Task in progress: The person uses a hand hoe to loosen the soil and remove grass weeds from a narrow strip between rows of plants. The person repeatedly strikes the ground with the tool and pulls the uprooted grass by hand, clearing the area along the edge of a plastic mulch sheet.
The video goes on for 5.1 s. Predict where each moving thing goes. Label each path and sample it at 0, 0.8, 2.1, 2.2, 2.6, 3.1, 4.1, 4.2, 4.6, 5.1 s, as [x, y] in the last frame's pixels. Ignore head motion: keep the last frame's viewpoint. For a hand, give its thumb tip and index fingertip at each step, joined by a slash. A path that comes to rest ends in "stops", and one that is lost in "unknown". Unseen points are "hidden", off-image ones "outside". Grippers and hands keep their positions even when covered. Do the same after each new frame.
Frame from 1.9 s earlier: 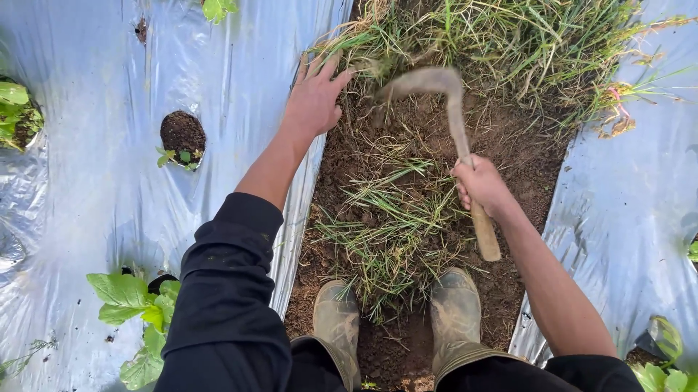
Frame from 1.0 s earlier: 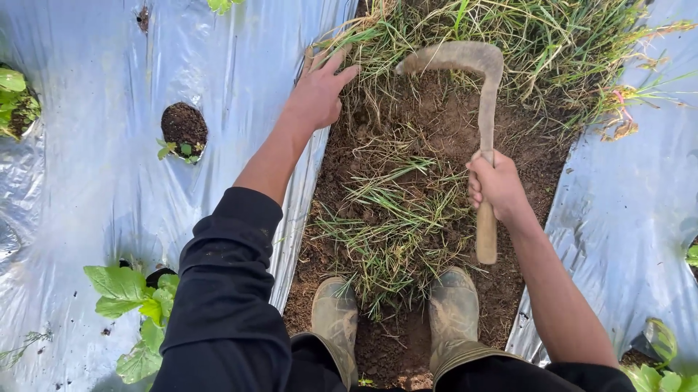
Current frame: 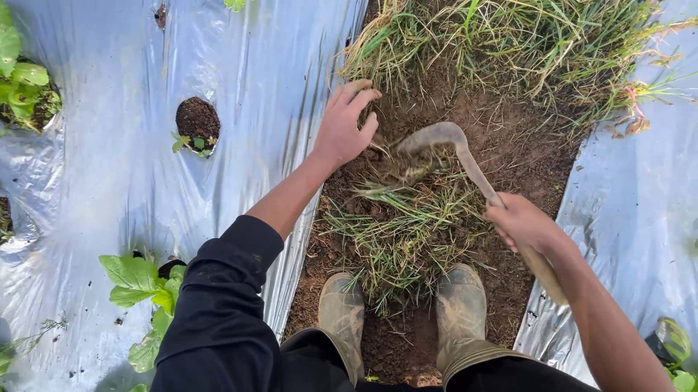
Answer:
curved hand hoe with wooden handle: [477, 176] [469, 166] [470, 92] [455, 114] [458, 122] [435, 134] [444, 148] [468, 153] [456, 159] [453, 145]
tuft of long green grass: hidden hidden [394, 8] [394, 17] [373, 44] [368, 31] [353, 27] stops
left hand: [371, 113]/[379, 98] [432, 171]/[429, 157] [385, 67]/[405, 25] [379, 65]/[387, 21] [349, 68]/[358, 49] [341, 13]/[341, 10] [334, 42]/[318, 16] stops
right hand: [489, 216]/[485, 222] [474, 203]/[469, 200] [456, 133]/[447, 129] [443, 146]/[437, 142] [426, 155]/[429, 152] [410, 166]/[408, 166] [411, 176]/[413, 175] [426, 178]/[431, 177] [413, 188]/[418, 183] [410, 168]/[411, 166]

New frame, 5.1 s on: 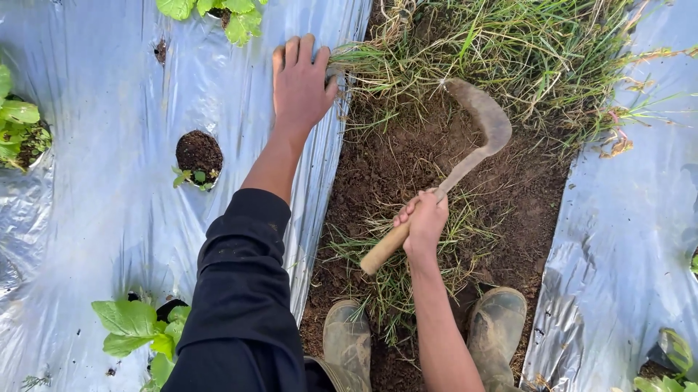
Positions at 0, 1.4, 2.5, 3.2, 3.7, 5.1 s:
curved hand hoe with wooden handle: [460, 171] [428, 187] [421, 194] [487, 143] [508, 156] [569, 199]
tuft of long green grass: [354, 59] [357, 58] [359, 61] [380, 74] stops
left hand: [335, 77]/[323, 55] [334, 76]/[323, 55] [333, 78]/[323, 56] [402, 165]/[388, 141] [400, 160]/[398, 139] [444, 147]/[439, 138]
right hand: [418, 194]/[420, 192] [401, 223]/[404, 223] [399, 227]/[403, 231] [468, 189]/[473, 186] [490, 190]/[495, 189] [583, 243]/[590, 247]

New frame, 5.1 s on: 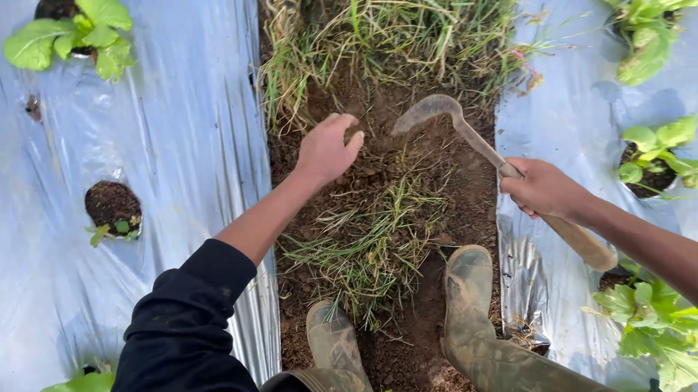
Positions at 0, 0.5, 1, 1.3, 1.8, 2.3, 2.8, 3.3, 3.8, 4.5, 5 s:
curved hand hoe with wooden handle: [486, 151] [584, 80] [590, 75] [588, 74] [537, 101] [552, 118] [612, 80] [512, 167] [503, 175] [495, 161] [490, 142]
weed clump with reddish stems: [519, 61] [519, 61] [531, 31] [509, 29] [505, 53] [486, 61] [474, 68] [457, 78] [462, 77] [466, 75] [469, 75]
left hand: [360, 132]/[356, 124] [490, 148]/[486, 141] [531, 89]/[524, 77] [495, 84]/[490, 57] [466, 73]/[461, 78] [438, 76]/[434, 85] [453, 90]/[437, 79] [428, 98]/[413, 101] [433, 99]/[420, 102] [437, 99]/[425, 97] [443, 101]/[428, 100]
right hand: [508, 189]/[515, 191] [555, 120]/[560, 124] [543, 110]/[549, 114] [540, 109]/[547, 110] [507, 129]/[517, 127] [523, 150]/[519, 157] [582, 116]/[585, 126] [468, 183]/[467, 182] [460, 192]/[458, 187] [462, 186]/[459, 183] [461, 162]/[454, 164]

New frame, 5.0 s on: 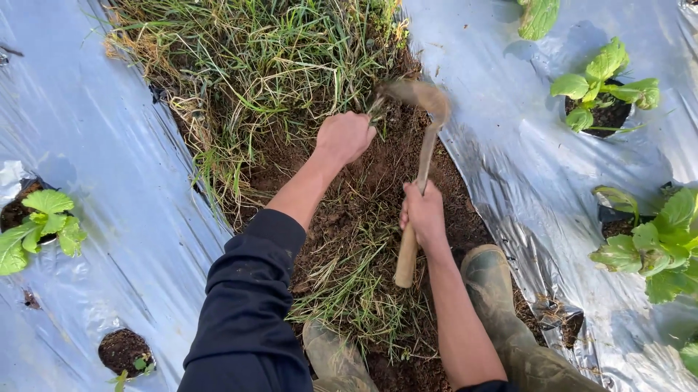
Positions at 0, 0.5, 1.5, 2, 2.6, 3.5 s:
curved hand hoe with wooden handle: [425, 158] [429, 169] [456, 153] [465, 149] [435, 161] [438, 154]
weed clump with reddish stems: [375, 109] [364, 129] hidden hidden hidden hidden
left hand: [371, 133]/[361, 134] [353, 144]/[343, 143] [407, 114]/[386, 104] [376, 107]/[377, 101] [377, 109]/[378, 109] [371, 103]/[373, 107]
right hand: [407, 187]/[402, 191] [406, 201]/[404, 202] [431, 185]/[430, 191] [433, 180]/[431, 185] [415, 196]/[410, 199] [421, 189]/[417, 193]

